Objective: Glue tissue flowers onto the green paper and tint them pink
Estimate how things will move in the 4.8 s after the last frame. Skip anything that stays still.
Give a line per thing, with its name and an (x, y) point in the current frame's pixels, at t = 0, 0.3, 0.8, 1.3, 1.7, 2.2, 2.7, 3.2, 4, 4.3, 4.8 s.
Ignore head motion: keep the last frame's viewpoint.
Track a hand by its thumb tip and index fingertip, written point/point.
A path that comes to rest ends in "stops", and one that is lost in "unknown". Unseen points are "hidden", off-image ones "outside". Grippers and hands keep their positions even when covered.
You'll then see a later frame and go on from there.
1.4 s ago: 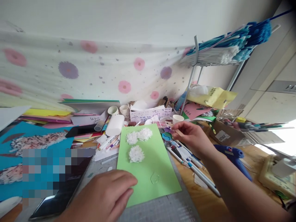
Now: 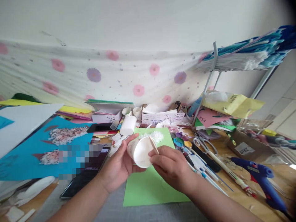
white paper cup: (141, 152) (126, 149) (126, 162) (125, 161) (124, 160) (125, 165) (121, 155) (123, 151) (128, 164) (122, 154) (113, 145)
wooden craft stick: (154, 147) (164, 148) (160, 148) (156, 156) (141, 152) (135, 164) (143, 165) (137, 152) (136, 164) (142, 160) (140, 164)
bunch of white tissue squares: (143, 157) hidden hidden hidden (129, 166) (130, 172) (125, 175) (129, 174) (126, 178) (132, 179) (133, 189)
left hand: (128, 139)/(138, 136) (129, 145)/(128, 134) (132, 164)/(125, 151) unknown
right hand: (154, 161)/(148, 163) (157, 170)/(153, 157) (157, 162)/(151, 154) (165, 157)/(155, 154) (147, 159)/(139, 154) (137, 163)/(134, 163) (147, 165)/(144, 167) (151, 157)/(143, 153) (140, 166)/(134, 167) (149, 163)/(145, 164) (149, 165)/(144, 166)

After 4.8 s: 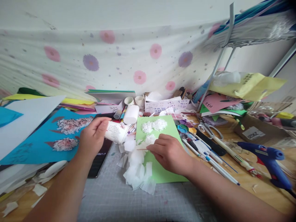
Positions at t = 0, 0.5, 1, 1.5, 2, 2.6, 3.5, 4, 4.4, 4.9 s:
white paper cup: (117, 132) (134, 137) (209, 116) (214, 121) stops
wooden craft stick: (144, 149) (146, 170) (209, 114) (175, 132) (163, 157) (172, 136) (173, 147) (173, 147) (173, 146) (171, 145)
bunch of white tissue squares: (136, 170) (136, 170) (136, 170) (141, 169) (131, 166) (132, 153) stops
small white tissue square: hidden hidden hidden hidden (155, 171) (162, 155) (176, 157) (175, 157) (174, 157) (172, 158)
left hand: (108, 122)/(111, 122) (126, 127)/(132, 129) (140, 148)/(139, 150) (145, 170)/(152, 167) (142, 163)/(145, 162) (155, 152)/(156, 156) (168, 156)/(168, 162) (169, 155)/(168, 161) (163, 148)/(162, 152) (137, 179)/(152, 181)
right hand: (153, 150)/(148, 151) (159, 164)/(159, 168) (215, 115)/(214, 114) (180, 131)/(184, 131) (162, 154)/(166, 155) (172, 134)/(176, 134) (172, 141)/(175, 144) (171, 141)/(174, 144) (171, 140)/(175, 143) (169, 138)/(174, 140)

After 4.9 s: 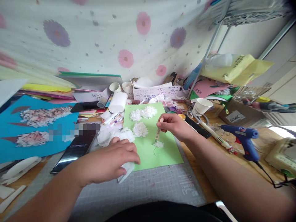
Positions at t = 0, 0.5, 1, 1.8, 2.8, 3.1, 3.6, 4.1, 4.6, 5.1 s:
wooden craft stick: (158, 133) (156, 133) (147, 133) (146, 130) (143, 135) (146, 134) (155, 129) (155, 135) (156, 139) (157, 139)
small white tissue square: hidden (135, 154) (134, 143) (135, 134) (135, 142) (137, 143) (150, 145) (155, 144) (156, 145) (158, 145)
left hand: (122, 169)/(138, 169) (136, 149)/(129, 153) (131, 139)/(129, 145) (130, 137)/(125, 143) (135, 145)/(134, 143) (138, 146)/(133, 147) (146, 145)/(146, 150) (151, 149)/(148, 152) (151, 146)/(151, 149) (152, 144)/(151, 146)
right hand: (156, 125)/(162, 127) (155, 127)/(159, 130) (147, 134)/(148, 135) (146, 127)/(147, 131) (144, 127)/(146, 132) (148, 126)/(150, 131) (154, 123)/(157, 126) (153, 130)/(156, 133) (154, 133)/(157, 136) (156, 132)/(158, 136)

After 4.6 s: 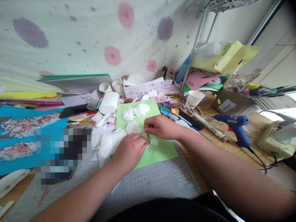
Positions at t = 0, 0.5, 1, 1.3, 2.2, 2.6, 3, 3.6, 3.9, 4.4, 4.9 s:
wooden craft stick: (148, 137) (149, 137) (151, 130) (146, 129) (147, 138) (149, 138) (150, 134) (147, 136) (149, 137) stops
small white tissue square: hidden hidden (133, 143) (133, 145) (135, 139) (140, 138) (145, 141) (147, 144) (149, 145) stops
left hand: (145, 144)/(145, 147) (147, 142)/(146, 144) (128, 140)/(131, 139) (131, 149)/(134, 144) (131, 138)/(131, 143) (134, 141)/(134, 145) (138, 142)/(139, 147) (145, 146)/(144, 151) stops
right hand: (146, 130)/(149, 134) (148, 130)/(151, 133) (149, 124)/(152, 127) (145, 123)/(148, 126) (147, 132)/(149, 134) (147, 131)/(150, 134) (150, 129)/(151, 132) (146, 130)/(149, 133) (148, 132)/(150, 135) (150, 130)/(152, 133) (149, 132)/(152, 135)

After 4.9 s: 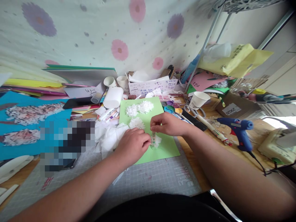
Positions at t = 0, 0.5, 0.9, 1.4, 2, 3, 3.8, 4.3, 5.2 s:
wooden craft stick: (154, 135) (159, 130) (154, 132) (154, 129) (153, 132) (153, 138) (151, 137) (147, 130) (148, 130)
small white tissue square: hidden hidden hidden hidden (143, 150) (146, 159) (143, 145) (142, 141) (144, 141)
left hand: (147, 142)/(148, 147) (153, 145)/(154, 147) (145, 139)/(147, 142) (141, 143)/(141, 147) (141, 145)/(141, 149) (134, 160)/(145, 158) (139, 142)/(139, 144) (145, 142)/(140, 138) (142, 144)/(141, 138)
right hand: (153, 129)/(155, 132) (157, 123)/(160, 125) (154, 125)/(155, 128) (153, 122)/(156, 125) (153, 127)/(156, 129) (153, 132)/(156, 133) (152, 130)/(154, 134) (148, 123)/(150, 127) (145, 124)/(149, 126)

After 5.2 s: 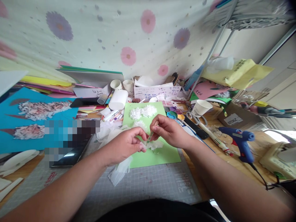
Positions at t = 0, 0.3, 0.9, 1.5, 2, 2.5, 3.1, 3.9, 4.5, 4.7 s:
wooden craft stick: (152, 133) (154, 129) (154, 131) (153, 138) (154, 142) (153, 143) (160, 135) (155, 138) (154, 142) (154, 142)
small white tissue square: (148, 144) (148, 145) (150, 144) (153, 148) stops
left hand: (145, 146)/(145, 141) (140, 148)/(144, 144) (146, 143)/(146, 146) (148, 150)/(149, 155) (147, 149)/(149, 154) (147, 150)/(149, 155) (154, 155)/(154, 151) (147, 150)/(149, 154) stops
right hand: (150, 128)/(153, 130) (156, 122)/(159, 125) (153, 127)/(155, 129) (151, 133)/(154, 136) (152, 137)/(152, 140) (151, 137)/(152, 139) (158, 129)/(161, 131) (153, 133)/(155, 135) (153, 136)/(154, 139) (154, 135)/(155, 137)

